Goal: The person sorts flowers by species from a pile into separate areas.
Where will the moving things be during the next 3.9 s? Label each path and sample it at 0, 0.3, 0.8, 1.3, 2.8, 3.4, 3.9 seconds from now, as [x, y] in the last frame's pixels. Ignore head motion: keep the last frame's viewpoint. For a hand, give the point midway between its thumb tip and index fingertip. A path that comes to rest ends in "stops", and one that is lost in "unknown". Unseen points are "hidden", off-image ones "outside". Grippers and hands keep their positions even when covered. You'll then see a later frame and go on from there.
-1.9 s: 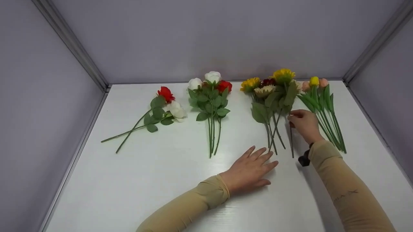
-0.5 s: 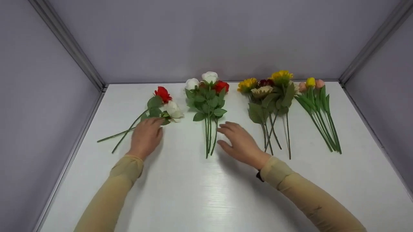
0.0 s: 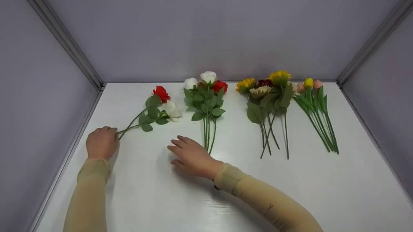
white rose: [152, 119] [153, 119] [151, 120] [149, 118] [245, 110] [238, 112] [237, 113]
left hand: [118, 132] [118, 135] [114, 135] [113, 134] [236, 151] stops
right hand: [172, 153] [169, 154] [176, 152] [179, 149] [242, 118] [237, 126] [235, 127]

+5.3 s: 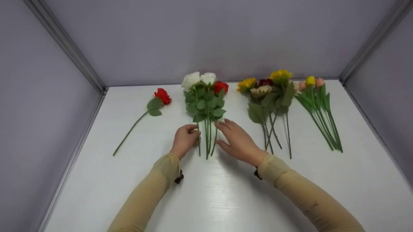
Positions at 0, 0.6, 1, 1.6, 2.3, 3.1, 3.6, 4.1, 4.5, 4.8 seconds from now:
red rose: [150, 110] [150, 110] [150, 110] [150, 110] [148, 109] [149, 112] [172, 101] [233, 103] [246, 110] [245, 109]
left hand: [201, 128] [203, 128] [167, 124] [124, 134] [121, 141] [142, 144] [174, 137] [221, 143] [232, 150] [231, 151]
right hand: [216, 132] [217, 134] [209, 134] [170, 142] [170, 149] [182, 143] [198, 124] [233, 110] [241, 119] [239, 119]

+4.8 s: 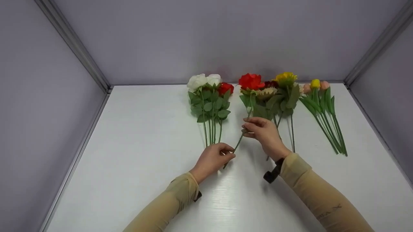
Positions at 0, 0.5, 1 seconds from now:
red rose: [250, 111] [236, 106] [203, 99]
left hand: [235, 152] [226, 146] [201, 132]
right hand: [244, 121] [234, 117] [226, 124]

